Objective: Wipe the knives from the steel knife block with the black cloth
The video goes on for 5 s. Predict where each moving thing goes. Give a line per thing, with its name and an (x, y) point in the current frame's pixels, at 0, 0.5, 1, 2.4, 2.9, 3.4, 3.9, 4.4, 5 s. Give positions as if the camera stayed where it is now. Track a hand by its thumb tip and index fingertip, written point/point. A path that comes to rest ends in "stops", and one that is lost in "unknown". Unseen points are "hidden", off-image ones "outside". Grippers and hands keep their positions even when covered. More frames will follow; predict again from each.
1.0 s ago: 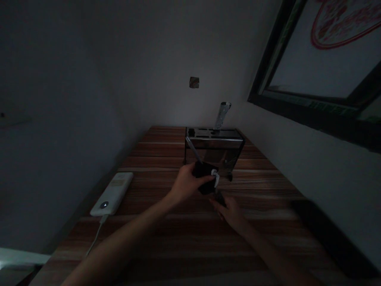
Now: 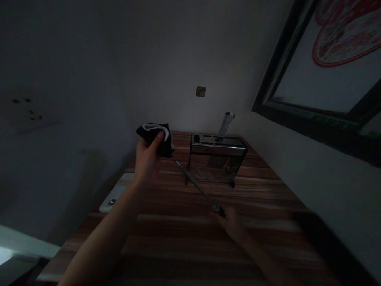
black cloth with white trim: (157, 137) (204, 189) (202, 199) (203, 209) stops
narrow black-handled knife: (204, 195) (224, 181) (213, 182) (242, 101) (240, 104) (229, 106) (219, 133) (217, 137) (218, 138)
left hand: (164, 134)/(161, 131) (208, 187)/(205, 181) (197, 187)/(201, 186) (197, 200)/(204, 195) stops
right hand: (210, 211)/(213, 216) (222, 205)/(226, 212) (226, 201)/(226, 196) (254, 77)/(264, 66) (253, 81)/(262, 70) (233, 92)/(237, 85) (221, 127)/(222, 126) (217, 133)/(219, 132) (216, 133)/(218, 134)

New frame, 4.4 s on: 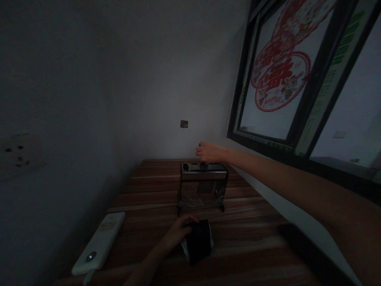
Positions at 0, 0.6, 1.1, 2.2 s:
black cloth with white trim: (199, 241) (199, 241) (199, 241) (199, 233)
right hand: (203, 161)/(204, 160) (202, 161)/(203, 161) (203, 162)/(204, 162) (202, 234)/(200, 215)

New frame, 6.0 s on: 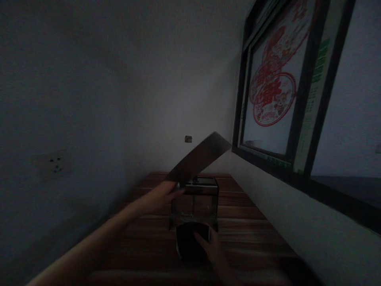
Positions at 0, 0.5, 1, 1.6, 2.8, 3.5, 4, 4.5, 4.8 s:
black cloth with white trim: (192, 241) (221, 225) (218, 220) (192, 232) (178, 227) (174, 224) (170, 234) (172, 228) (178, 211)
steel cleaver: (194, 163) (191, 238) (188, 228) (193, 218) (192, 211) (184, 208) (184, 210) (183, 212) (182, 215)
left hand: (185, 189)/(187, 187) (183, 268)/(185, 268) (185, 266)/(183, 278) (188, 267)/(188, 272) (182, 260)/(180, 262) (179, 250)/(175, 264) unknown
right hand: (197, 233)/(199, 225) (218, 216)/(221, 213) (219, 216)/(228, 210) (192, 243)/(187, 231) (176, 245)/(168, 234) (169, 240)/(162, 234) (165, 253)/(156, 243) (164, 249)/(156, 235) (172, 225)/(165, 212)

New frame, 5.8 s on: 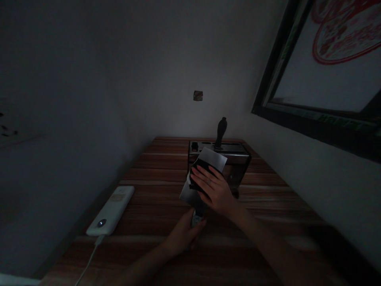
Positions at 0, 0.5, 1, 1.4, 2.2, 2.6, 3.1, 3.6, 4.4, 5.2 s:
black cloth with white trim: (205, 177) (199, 190) (193, 204) (200, 186) (210, 153) (202, 181) (193, 208) (193, 205) (208, 156) (204, 176)
steel cleaver: (198, 195) (201, 186) (202, 183) (202, 185) (199, 187) (200, 188) (201, 185) (202, 183) (199, 188) (198, 194)
left hand: (207, 221)/(204, 220) (194, 238)/(201, 232) (201, 227)/(196, 241) (207, 221)/(204, 218) (207, 221)/(202, 223) (207, 221)/(204, 219) unknown

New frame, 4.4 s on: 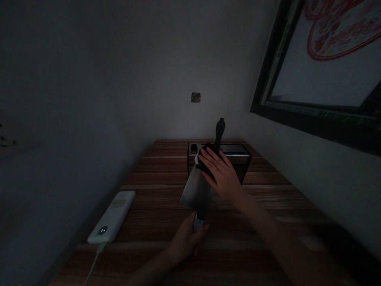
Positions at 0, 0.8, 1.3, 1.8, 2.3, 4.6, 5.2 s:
black cloth with white trim: (208, 157) (204, 178) (196, 209) (194, 210) (201, 182) (192, 208) (202, 161)
steel cleaver: (200, 191) (199, 197) (203, 185) (202, 187) (198, 199) (201, 185) (196, 190)
left hand: (209, 224)/(205, 225) (209, 224)/(205, 223) (204, 232)/(199, 244) (204, 230)/(200, 237) (210, 224)/(206, 222) (204, 227)/(202, 236) (208, 222)/(203, 224)
right hand: (204, 173)/(199, 157) (198, 197)/(190, 180) (193, 231)/(181, 214) (191, 235)/(180, 217) (196, 199)/(187, 184) (191, 231)/(178, 214) (199, 178)/(191, 164)

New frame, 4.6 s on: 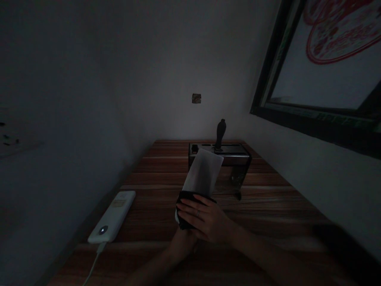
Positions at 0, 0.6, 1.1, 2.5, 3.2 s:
black cloth with white trim: (193, 208) (203, 162) (204, 154) (191, 208) (200, 172)
steel cleaver: (201, 185) (197, 191) (198, 190) hidden (196, 194)
left hand: (205, 227)/(202, 236) (208, 222)/(204, 224) (208, 222)/(204, 225) unknown
right hand: (191, 231)/(179, 214) (199, 178)/(192, 165) (202, 169)/(196, 154) (188, 231)/(175, 213) (197, 188)/(188, 173)

